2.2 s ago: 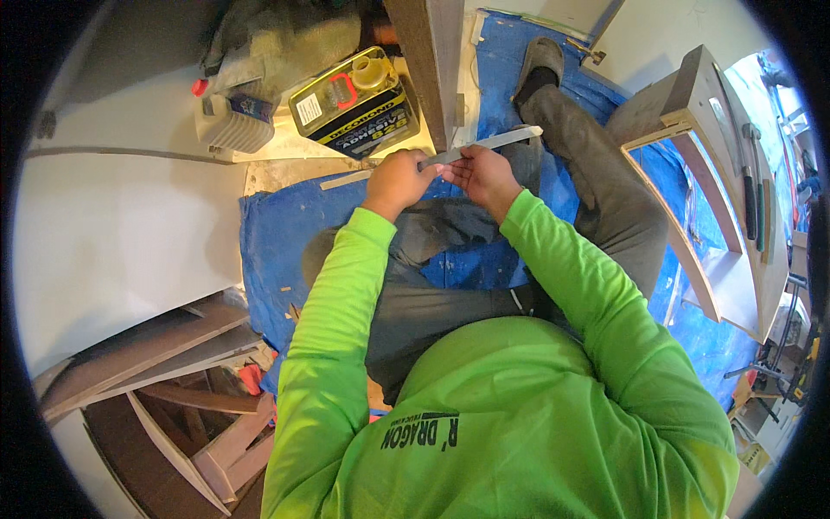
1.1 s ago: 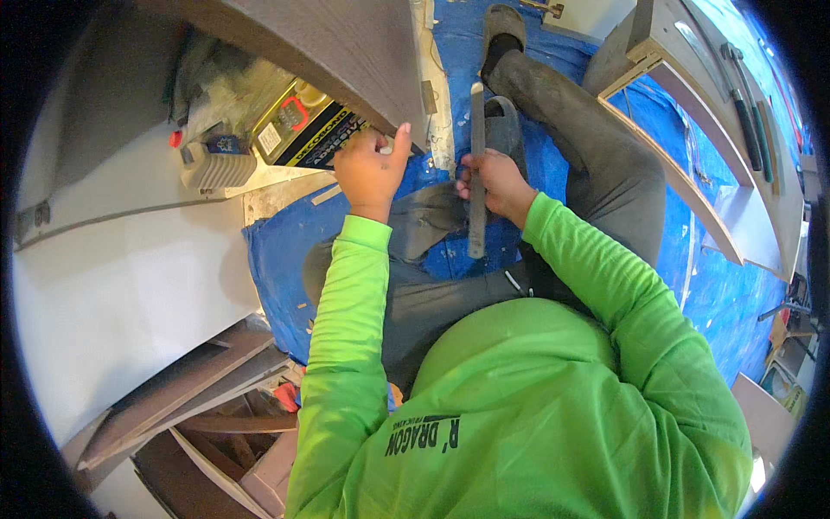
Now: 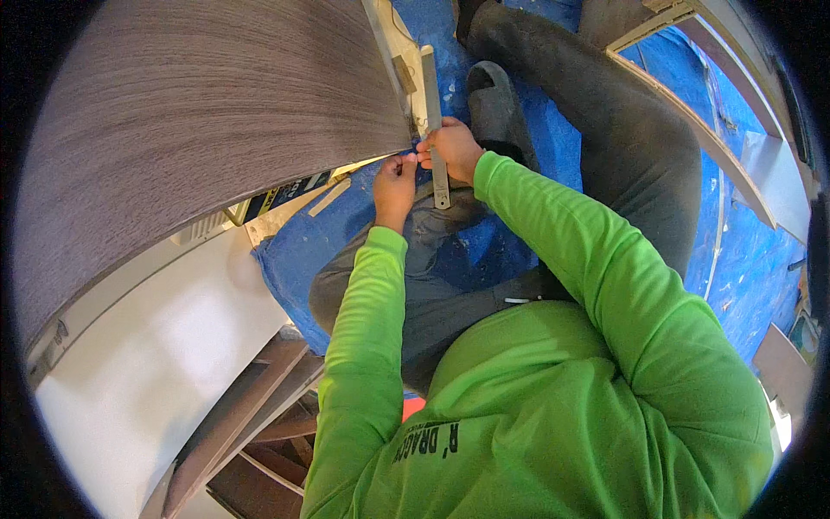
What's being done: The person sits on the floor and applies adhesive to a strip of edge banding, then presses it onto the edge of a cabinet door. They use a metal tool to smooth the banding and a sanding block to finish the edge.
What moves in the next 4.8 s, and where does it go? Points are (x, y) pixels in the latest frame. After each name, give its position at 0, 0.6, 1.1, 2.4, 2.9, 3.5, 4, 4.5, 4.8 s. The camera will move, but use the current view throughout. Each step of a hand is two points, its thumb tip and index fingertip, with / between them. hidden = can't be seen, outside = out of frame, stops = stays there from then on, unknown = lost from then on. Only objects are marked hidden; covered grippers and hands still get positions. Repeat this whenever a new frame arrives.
long flat metal file: (434, 127) (446, 128) (430, 121) (426, 133) (421, 122) (423, 126) (407, 117) (416, 121) (408, 126)
left hand: (417, 155)/(412, 163) (417, 143)/(405, 161) (367, 162)/(374, 175) (319, 243)/(316, 237) (321, 240)/(320, 234) stops
right hand: (427, 133)/(423, 129) (438, 134)/(437, 126) (429, 134)/(423, 137) (419, 150)/(423, 141) (418, 149)/(423, 136) (422, 148)/(420, 141) (417, 148)/(416, 138) (418, 149)/(418, 136) (411, 152)/(408, 149)

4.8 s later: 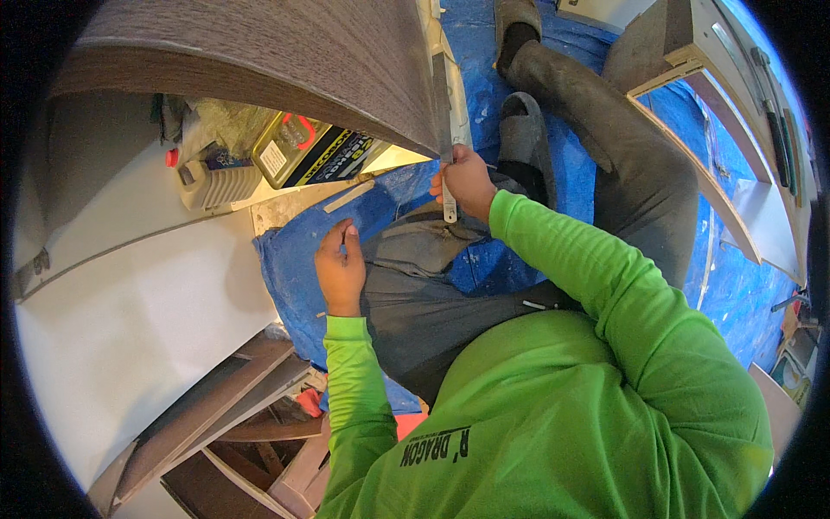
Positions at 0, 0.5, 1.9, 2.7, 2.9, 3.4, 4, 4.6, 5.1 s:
long flat metal file: (445, 138) (448, 115) (432, 112) (435, 121) (428, 116) (425, 104) (471, 115) (440, 116) (440, 126)
left hand: (351, 228)/(349, 222) (349, 229)/(348, 229) (419, 155)/(437, 156) (416, 161)/(432, 153) (414, 161)/(429, 151) (414, 159)/(432, 158) (432, 148)/(416, 168) (437, 157)/(449, 165) (434, 154)/(451, 167)
right hand: (443, 162)/(440, 159) (443, 148)/(439, 145) (428, 154)/(427, 159) (430, 157)/(430, 162) (429, 156)/(430, 162) (428, 149)/(426, 155) (466, 136)/(464, 150) (441, 149)/(444, 160) (432, 136)/(440, 146)

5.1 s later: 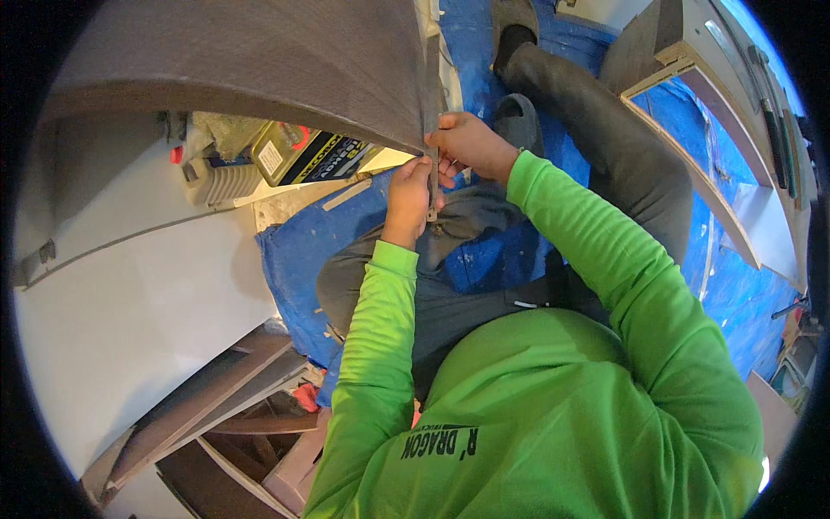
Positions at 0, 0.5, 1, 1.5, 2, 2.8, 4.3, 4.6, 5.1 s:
long flat metal file: (432, 127) (417, 111) (427, 112) (422, 107) (423, 110) (428, 113) (607, 187) (613, 222) (576, 233)
left hand: (426, 154)/(443, 167) (419, 150)/(440, 162) (423, 157)/(440, 172) (421, 156)/(438, 174) (427, 157)/(446, 173) (423, 158)/(436, 175) (415, 124)/(322, 105) (427, 155)/(382, 136) (381, 137)/(374, 144)
right hand: (424, 136)/(431, 147) (416, 129)/(425, 139) (422, 135)/(429, 145) (420, 133)/(429, 144) (424, 131)/(432, 143) (420, 141)/(431, 151) (601, 171)/(582, 166) (608, 205)/(599, 204) (582, 213)/(577, 210)

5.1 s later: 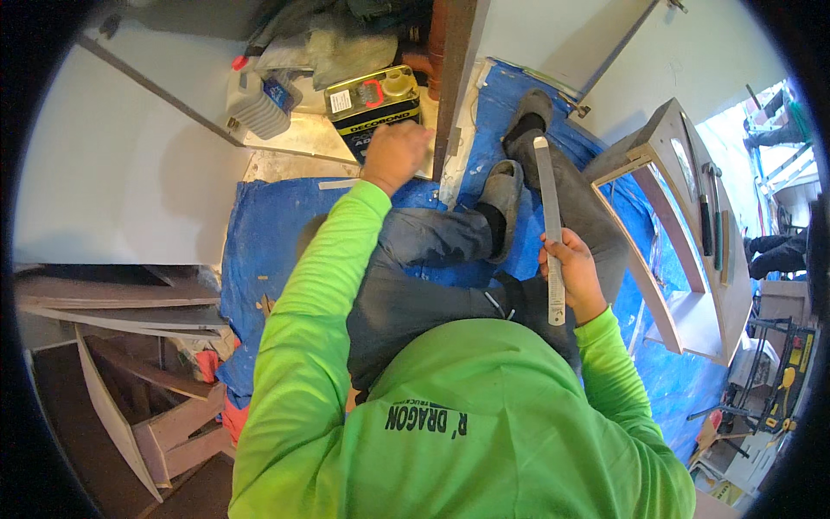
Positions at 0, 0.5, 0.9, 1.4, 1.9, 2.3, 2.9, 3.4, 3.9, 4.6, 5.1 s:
long flat metal file: (551, 227) (543, 232) (551, 235) (571, 158) (678, 145) (686, 168) stops
wooden sanding block with dark sandpaper: (722, 244) (722, 244) (722, 244) (722, 244) (722, 244) (728, 227) (742, 236) hidden hidden hidden (512, 10)
left hand: (427, 134)/(416, 138) (455, 137)/(444, 145) (390, 145)/(383, 142) (449, 221)/(431, 226) (436, 221)/(424, 225) (438, 219)/(431, 221) (462, 215)/(447, 220) (451, 223)/(437, 226) stops
right hand: (547, 241)/(543, 240) (540, 246)/(536, 244) (547, 246)/(542, 244) (544, 209)/(554, 198) (671, 177)/(680, 177) (712, 201)/(724, 202) (738, 229)/(751, 225) unknown

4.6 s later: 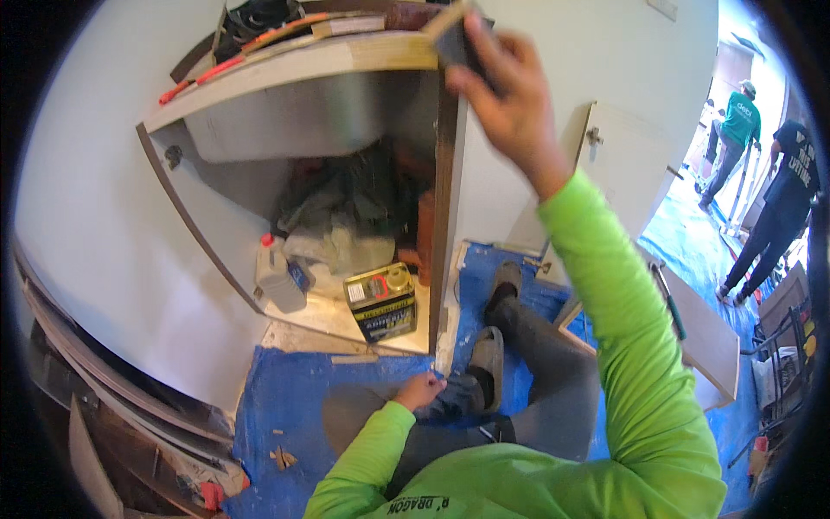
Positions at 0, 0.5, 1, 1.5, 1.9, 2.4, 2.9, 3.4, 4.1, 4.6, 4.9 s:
wooden sanding block with dark sandpaper: (463, 45) (462, 244) (442, 251) (460, 236) (451, 324) (479, 346) (432, 364) (433, 357) (434, 363) (434, 343) (430, 340)
left hand: (445, 383)/(435, 385) (445, 385)/(434, 387) (439, 378)/(432, 381) (436, 377)/(431, 379) (435, 379)/(431, 381) (416, 358)/(419, 368) (381, 355)/(387, 363) (381, 354)/(386, 365) (383, 352)/(390, 361) stops
right hand: (451, 89)/(465, 30) (459, 257)/(447, 232) (454, 268)/(436, 247) (453, 245)/(447, 207) (448, 339)/(424, 336) (480, 328)/(470, 336) (443, 355)/(437, 357) (445, 349)/(439, 349) (442, 351)/(438, 351) (439, 335)/(456, 332) (437, 327)/(447, 321)

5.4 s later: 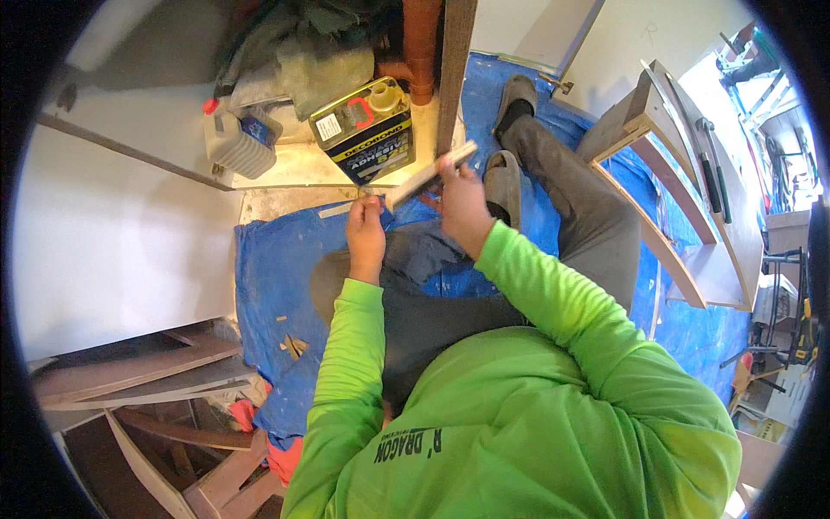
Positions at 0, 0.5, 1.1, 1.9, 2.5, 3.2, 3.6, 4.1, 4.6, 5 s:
wooden sanding block with dark sandpaper: (431, 175) (435, 181) (459, 180) (466, 110) (470, 85) (484, 187) (534, 211) (529, 206) (528, 201) (532, 209)
left hand: (372, 195)/(379, 200) (368, 193)/(378, 195) (358, 198)/(370, 197) (373, 196)/(383, 198) (377, 194)/(385, 196) (428, 197)/(417, 200) (459, 179)/(432, 184) (451, 190)/(420, 192) (446, 187)/(419, 186) (448, 183)/(421, 182)
right hand: (446, 158)/(443, 160) (446, 163)/(440, 171) (471, 164)/(467, 172) (467, 129)/(487, 103) (470, 113)/(485, 87) (477, 199)/(474, 191) (532, 218)/(541, 202) (528, 216)/(537, 201) (527, 207)/(537, 201) (526, 204)/(534, 201)

